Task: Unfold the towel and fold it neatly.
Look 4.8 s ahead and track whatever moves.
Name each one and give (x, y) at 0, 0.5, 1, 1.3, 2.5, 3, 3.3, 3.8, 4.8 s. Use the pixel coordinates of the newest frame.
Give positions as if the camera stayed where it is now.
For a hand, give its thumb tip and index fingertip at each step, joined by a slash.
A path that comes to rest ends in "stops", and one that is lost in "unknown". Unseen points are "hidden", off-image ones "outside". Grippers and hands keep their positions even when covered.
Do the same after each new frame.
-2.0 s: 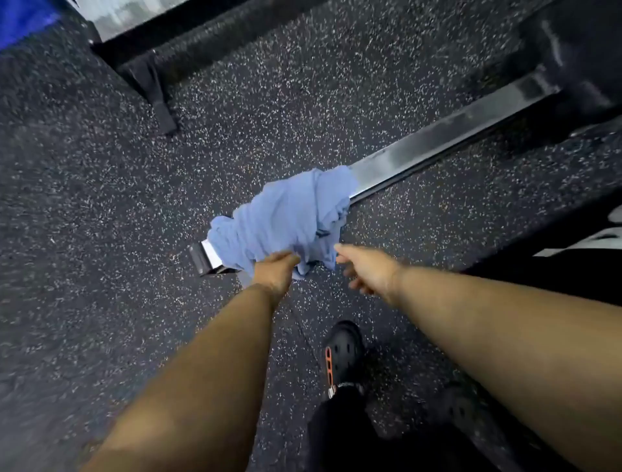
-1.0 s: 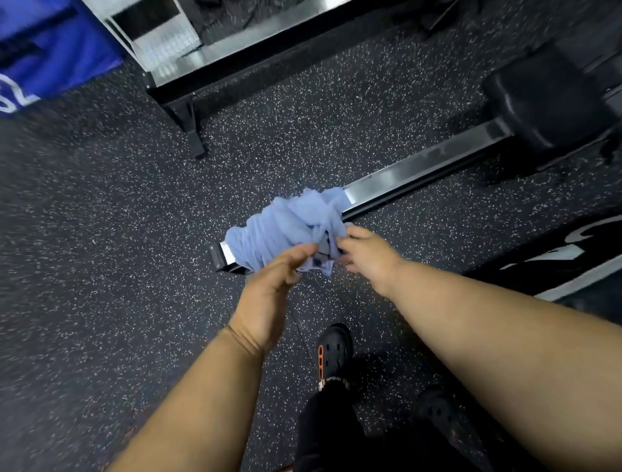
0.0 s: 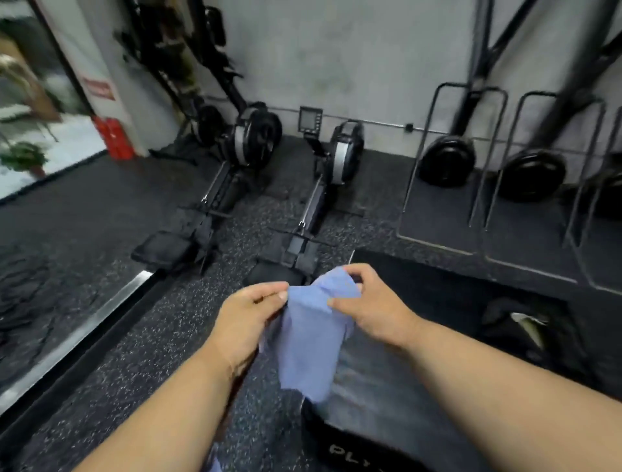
light blue towel: (311, 333) (459, 305) (475, 269) (476, 250) (484, 292) (449, 319) (432, 356) (413, 366) (433, 383)
left hand: (286, 296)/(290, 289) (404, 263)/(404, 255) (428, 237)/(423, 217) (437, 287)/(418, 251) (424, 251)/(417, 264) (408, 255)/(406, 250) (379, 306)/(373, 297) (373, 361)/(380, 347) (409, 388)/(403, 384)
right hand: (334, 304)/(339, 280) (502, 261)/(494, 265) (530, 215)/(507, 219) (523, 196)/(492, 194) (593, 280)/(609, 296) (526, 280)/(525, 293) (461, 338)/(467, 343) (447, 387)/(446, 372) (482, 408)/(481, 400)

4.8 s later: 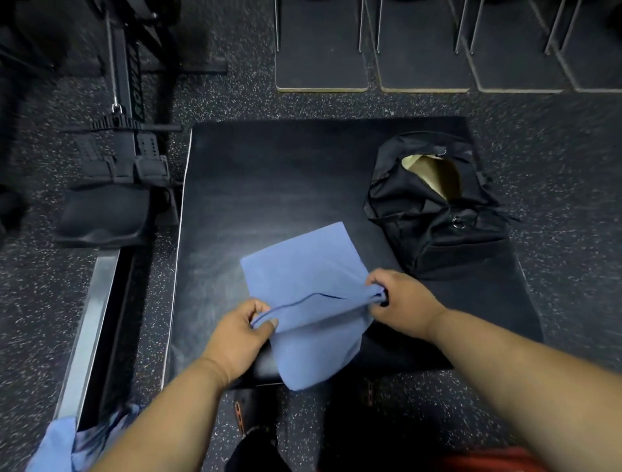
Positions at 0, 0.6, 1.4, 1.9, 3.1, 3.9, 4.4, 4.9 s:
light blue towel: (311, 302) (314, 309) (314, 324) (330, 352) (326, 366) (340, 385) (342, 389) (338, 375)
left hand: (279, 324)/(269, 323) (287, 406)/(298, 373) (296, 390)/(294, 364) (283, 400)/(287, 387) (283, 393)/(280, 400) (286, 407)/(298, 405) (290, 415)/(298, 416) (281, 407)/(288, 411)
right hand: (374, 307)/(372, 298) (378, 348)/(373, 327) (359, 348)/(356, 325) (370, 359)/(366, 345) (365, 373)/(378, 373) (381, 400)/(390, 383) (386, 407)/(398, 418) (392, 381)/(394, 383)

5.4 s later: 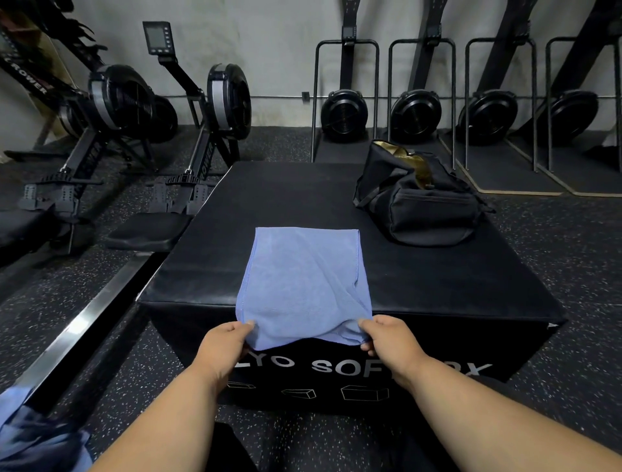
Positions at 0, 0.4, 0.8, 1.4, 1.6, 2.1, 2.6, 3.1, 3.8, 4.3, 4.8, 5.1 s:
light blue towel: (305, 285) (305, 289) (305, 287) (304, 287) (303, 287) (302, 280) (303, 280) (302, 267) (296, 285) (298, 259) (328, 301) (316, 305)
left hand: (256, 322)/(253, 334) (246, 329)/(249, 335) (242, 317)/(242, 332) (240, 317)/(240, 330) (234, 314)/(234, 314) (245, 309)/(240, 289) (229, 317)/(241, 289) (220, 265)/(232, 264) (198, 203)/(214, 217) (239, 193)/(232, 223) (315, 220)/(330, 236) (317, 238)/(334, 238)
right hand: (360, 323)/(362, 332) (367, 313)/(369, 332) (368, 308)/(380, 330) (366, 313)/(376, 325) (366, 313)/(365, 311) (363, 282)/(362, 274) (383, 304)/(362, 268) (382, 252)/(364, 245) (387, 191)/(393, 219) (341, 191)/(367, 215) (330, 214)/(327, 246) (339, 223)/(331, 252)

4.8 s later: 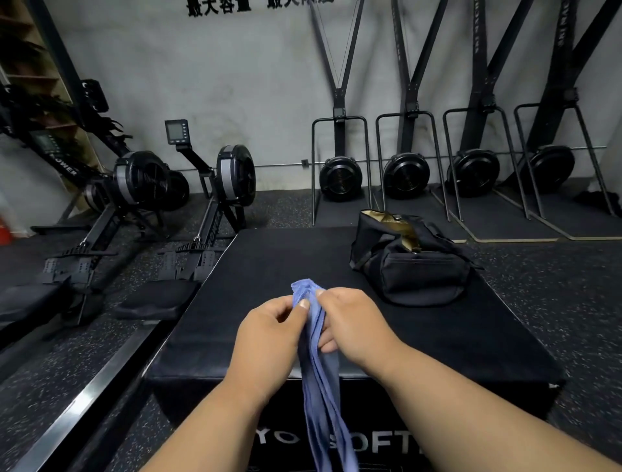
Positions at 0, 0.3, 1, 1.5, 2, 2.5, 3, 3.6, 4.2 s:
light blue towel: (320, 375) (308, 380) (298, 390) (288, 401) (277, 268) (302, 312) (306, 334) (303, 315) (305, 334)
left hand: (305, 299)/(318, 313) (306, 316)/(321, 316) (285, 329)/(299, 322) (258, 338)/(261, 343) (231, 196)/(240, 206) (262, 350)/(271, 350) (278, 379)/(280, 385) (281, 296)/(280, 305) (284, 323)/(279, 338)
right hand: (319, 291)/(318, 320) (326, 300)/(321, 327) (323, 317)/(292, 332) (322, 340)/(328, 336) (286, 198)/(291, 197) (317, 343)/(322, 342) (328, 380)/(338, 378) (320, 297)/(331, 299) (325, 330)/(331, 331)

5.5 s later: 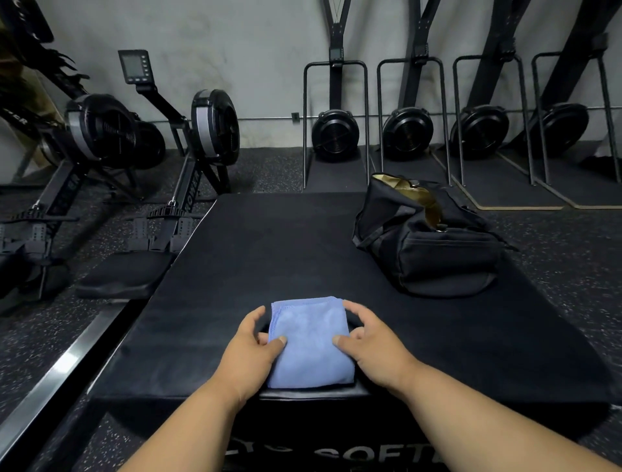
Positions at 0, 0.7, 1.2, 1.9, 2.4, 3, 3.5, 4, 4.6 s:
light blue towel: (309, 343) (307, 363) (308, 367) (308, 351) (304, 357) (313, 358) (308, 357) (303, 333) (299, 333)
left hand: (283, 337)/(266, 306) (277, 395)/(265, 350) (278, 461)/(289, 388) (275, 358)/(274, 363) (270, 352)/(261, 335) (304, 350)/(298, 320) (258, 339)/(251, 335) (281, 335)/(278, 329) (266, 351)/(270, 338)
right hand: (336, 341)/(338, 303) (341, 390)/(335, 343) (345, 427)/(331, 362) (341, 344)/(336, 348) (336, 334)/(355, 358) (330, 342)/(320, 325) (348, 327)/(356, 311) (326, 326)/(327, 317) (323, 338)/(329, 312)

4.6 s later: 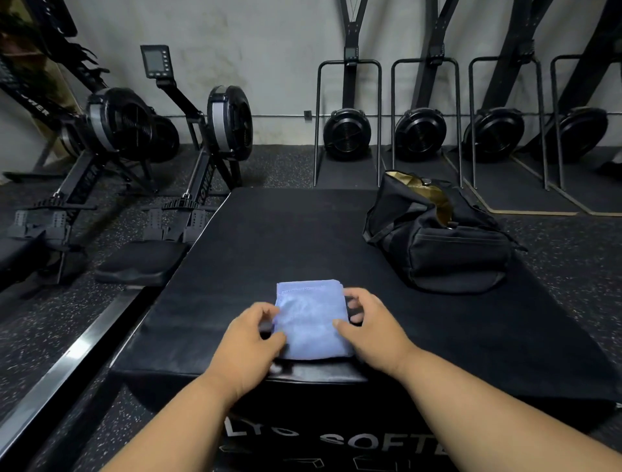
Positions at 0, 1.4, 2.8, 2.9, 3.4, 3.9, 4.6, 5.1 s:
light blue towel: (311, 319) (313, 329) (314, 346) (312, 345) (308, 281) (314, 286) (322, 318) (325, 311)
left hand: (279, 334)/(283, 322) (298, 306)/(292, 300) (294, 340)/(286, 330) (288, 337)/(283, 335) (289, 274)/(283, 270) (298, 300)/(284, 272) (293, 342)/(284, 320) (301, 323)/(304, 322)
right hand: (334, 325)/(339, 301) (340, 327)/(332, 307) (342, 334)/(343, 317) (345, 332)/(368, 320) (328, 255)/(337, 263) (338, 293)/(336, 268) (352, 339)/(340, 322) (355, 323)/(350, 311)

